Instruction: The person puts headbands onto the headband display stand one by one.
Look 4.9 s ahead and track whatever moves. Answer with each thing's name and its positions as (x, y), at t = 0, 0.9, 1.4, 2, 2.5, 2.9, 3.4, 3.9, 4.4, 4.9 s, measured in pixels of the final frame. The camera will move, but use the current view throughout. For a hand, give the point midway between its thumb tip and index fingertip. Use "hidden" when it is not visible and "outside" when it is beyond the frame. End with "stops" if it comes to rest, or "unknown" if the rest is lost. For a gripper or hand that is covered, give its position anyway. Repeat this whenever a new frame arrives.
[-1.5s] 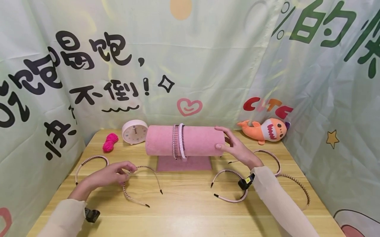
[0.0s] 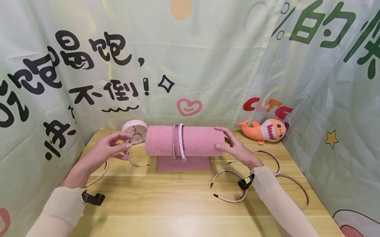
thin pink toothed headband: (134, 150) (145, 140) (148, 140) (149, 141) (149, 141) (151, 141) (157, 141) (164, 141) (167, 141) (168, 141)
left hand: (134, 143) (146, 132) (151, 133) (154, 132) (151, 132) (153, 134) (161, 133) (167, 133) (171, 133) (173, 133)

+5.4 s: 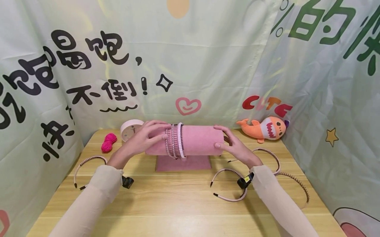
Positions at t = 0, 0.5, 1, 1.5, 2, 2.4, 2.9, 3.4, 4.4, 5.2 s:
pale pink headband with black teeth: (90, 169) (90, 169) (90, 169) (90, 169) (91, 171) (91, 172) (92, 176) (95, 178) (101, 179) (109, 179)
left hand: (171, 131) (145, 131) (112, 139) (101, 148) (97, 157) (97, 160) (97, 166) (97, 169) (98, 170) (106, 170)

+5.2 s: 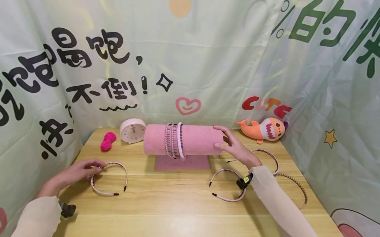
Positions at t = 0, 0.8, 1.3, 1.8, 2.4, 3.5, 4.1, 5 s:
pale pink headband with black teeth: (109, 178) (114, 173) (119, 157) (127, 146) (135, 143) (144, 139) (146, 139) (152, 140)
left hand: (105, 169) (106, 164) (112, 151) (122, 141) (135, 138) (150, 129) (150, 128) (156, 134)

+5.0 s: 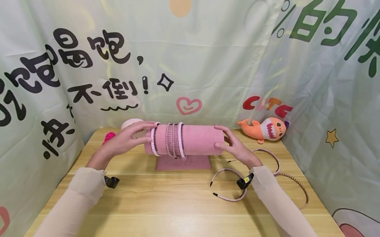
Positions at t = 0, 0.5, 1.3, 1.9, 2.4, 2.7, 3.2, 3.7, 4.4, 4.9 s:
pale pink headband with black teeth: (153, 140) (159, 140) stops
left hand: (157, 134) (162, 134) (166, 135) (163, 133) (160, 134) stops

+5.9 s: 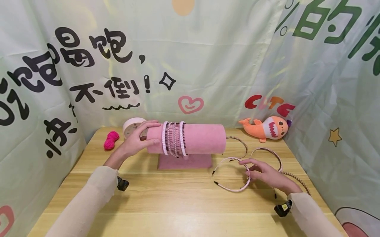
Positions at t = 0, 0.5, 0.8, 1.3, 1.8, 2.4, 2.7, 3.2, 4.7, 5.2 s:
pale pink headband with black teeth: (232, 174) (232, 170) (231, 168) (230, 161) (231, 150) (230, 140) (228, 138) (225, 138) (215, 139) (209, 139)
right hand: (247, 169) (247, 163) (245, 162) (242, 156) (239, 144) (235, 132) (231, 129) (227, 128) (218, 132) (212, 132)

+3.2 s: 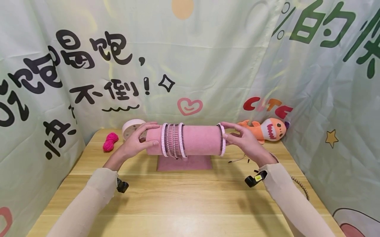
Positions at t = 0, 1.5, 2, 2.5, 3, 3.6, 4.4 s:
pale pink headband with black teeth: (223, 140) (214, 141) (208, 141) (204, 140) (200, 141) stops
right hand: (225, 130) (217, 134) (211, 134) (206, 134) stops

